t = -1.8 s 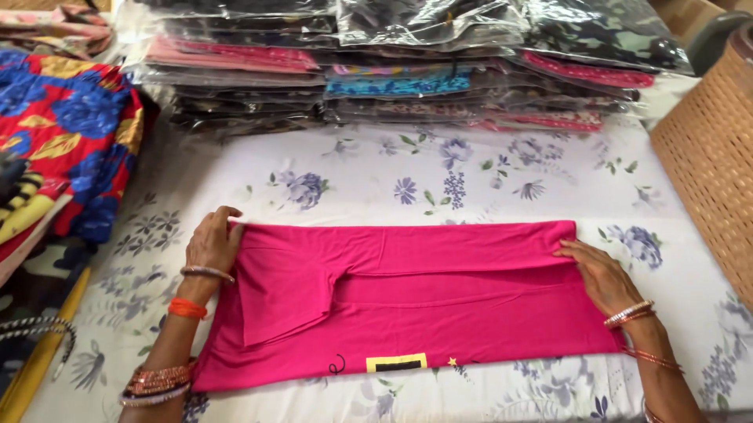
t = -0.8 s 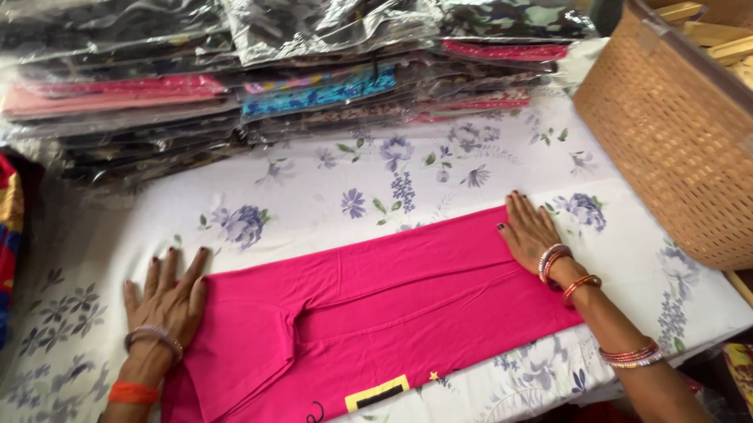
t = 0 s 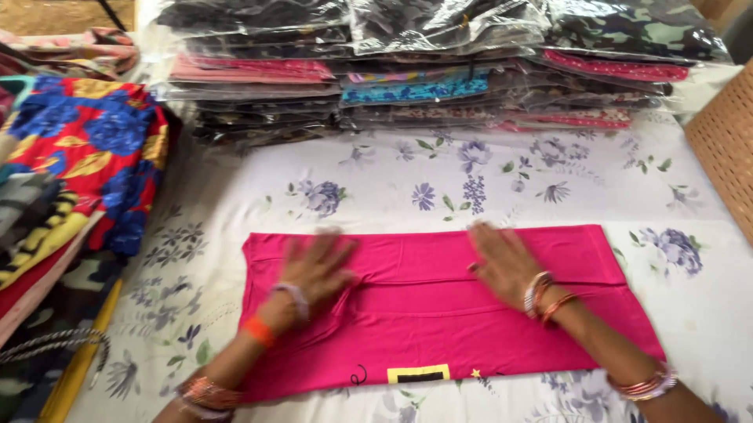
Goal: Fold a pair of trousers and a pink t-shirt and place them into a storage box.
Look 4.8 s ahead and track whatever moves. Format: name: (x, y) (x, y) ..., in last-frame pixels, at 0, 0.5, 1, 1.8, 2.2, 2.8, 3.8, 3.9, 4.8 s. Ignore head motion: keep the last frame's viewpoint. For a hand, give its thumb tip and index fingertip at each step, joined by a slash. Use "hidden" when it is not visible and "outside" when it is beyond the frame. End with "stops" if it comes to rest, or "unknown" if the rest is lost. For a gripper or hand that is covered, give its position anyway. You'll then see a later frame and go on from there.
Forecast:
pink printed t-shirt: (441, 305) (425, 311) (432, 301) (428, 307) (420, 310) (434, 310) (435, 303) (434, 303) (375, 304)
left hand: (345, 276)/(347, 237) (296, 248)/(288, 215) (346, 263)/(348, 227) (290, 247)/(284, 216) (288, 247)/(280, 216) (312, 242)/(288, 201) (410, 265)/(402, 239) (412, 265)/(401, 238) (290, 261)/(324, 233)
right hand: (475, 267)/(477, 227) (552, 243)/(568, 209) (432, 265)/(430, 228) (618, 237)/(633, 220) (593, 265)/(624, 271) (598, 265)/(629, 267) (588, 268)/(621, 264) (590, 268)/(611, 266) (454, 208)/(443, 215)

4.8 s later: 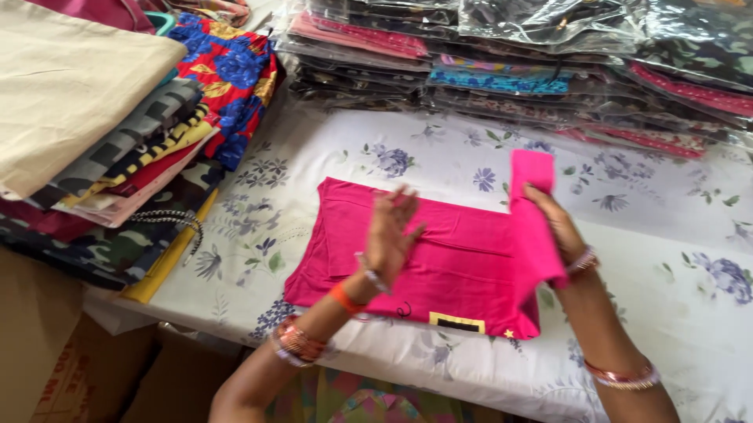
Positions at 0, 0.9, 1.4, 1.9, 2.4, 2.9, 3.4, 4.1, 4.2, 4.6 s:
pink printed t-shirt: (441, 253) (394, 249) (401, 250) (394, 258) (476, 247) (496, 259) (499, 261) (495, 265) (496, 268) (500, 258)
left hand: (379, 197)/(405, 187) (165, 262)/(212, 240) (338, 300)/(343, 287) (476, 339)/(485, 317) (576, 314)/(592, 290) (494, 297)/(489, 238) (466, 330)/(438, 257) (445, 208)/(425, 178) (446, 209)/(425, 178) (491, 298)/(486, 245)
right hand: (530, 190)/(517, 195) (342, 214)/(347, 204) (449, 196)/(453, 181) (472, 216)/(476, 208) (550, 201)/(549, 187) (524, 282)/(534, 238) (571, 319)/(583, 271) (544, 230)/(573, 205) (544, 233)/(576, 207) (492, 284)/(509, 242)

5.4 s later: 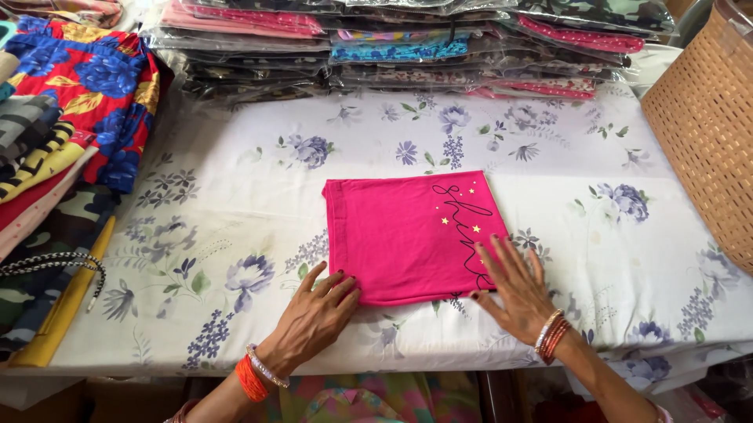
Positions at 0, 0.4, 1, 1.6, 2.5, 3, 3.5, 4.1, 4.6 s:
pink printed t-shirt: (412, 237) (420, 216) (411, 238) (403, 239) stops
left hand: (349, 306)/(356, 286) (338, 229)/(346, 216) (318, 160)/(324, 155) (400, 207)/(388, 177) (386, 283)/(381, 240) (356, 292)/(351, 248) (362, 200)/(356, 173) (403, 249)/(391, 207) (351, 291)/(342, 251)
right hand: (475, 291)/(484, 241) (501, 260)/(492, 229) (496, 175)/(495, 166) (410, 217)/(415, 182) (425, 285)/(430, 234) (467, 279)/(474, 232) (436, 202)/(443, 171) (407, 264)/(410, 218) (473, 281)/(479, 237)

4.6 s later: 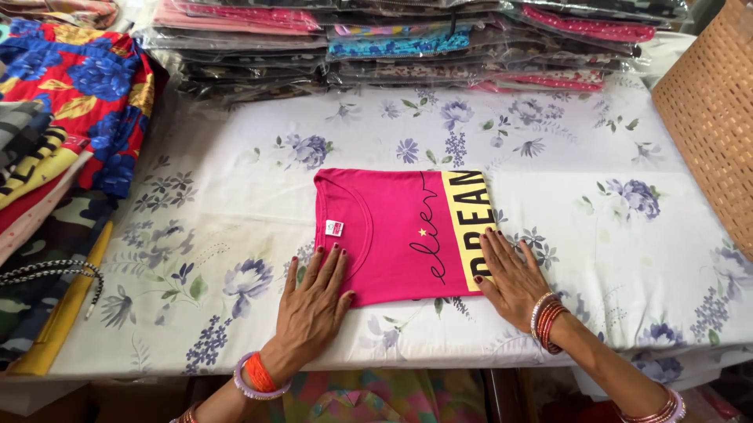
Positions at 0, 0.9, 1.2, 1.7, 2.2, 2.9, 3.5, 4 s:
pink printed t-shirt: (404, 235) (405, 240) (400, 239) (401, 236) (405, 237) (415, 233) (444, 258) (356, 239)
left hand: (351, 294)/(342, 253) (360, 193)/(342, 164) (329, 186)/(307, 167) (333, 222)/(310, 222) (350, 251)/(337, 233) (376, 258)/(400, 247) (306, 258)/(362, 242) (245, 217)/(255, 178)
right hand: (477, 281)/(482, 237) (457, 194)/(469, 159) (463, 195)/(485, 165) (467, 209)/(480, 195) (467, 221)/(459, 189) (490, 187)/(480, 137) (527, 229)/(513, 163) (440, 183)/(424, 131)

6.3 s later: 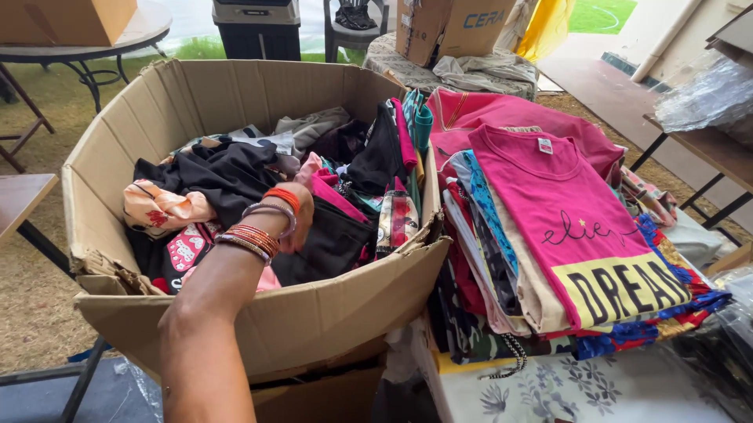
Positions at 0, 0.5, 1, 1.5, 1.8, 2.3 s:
black trousers: (324, 244) (320, 228) (325, 196) (351, 197) (358, 196) (383, 167)
left hand: (299, 209)/(289, 174) (311, 200)/(323, 178) (317, 163)/(328, 147) (365, 132)/(360, 129) (363, 130)/(347, 125) (371, 111)/(360, 68)

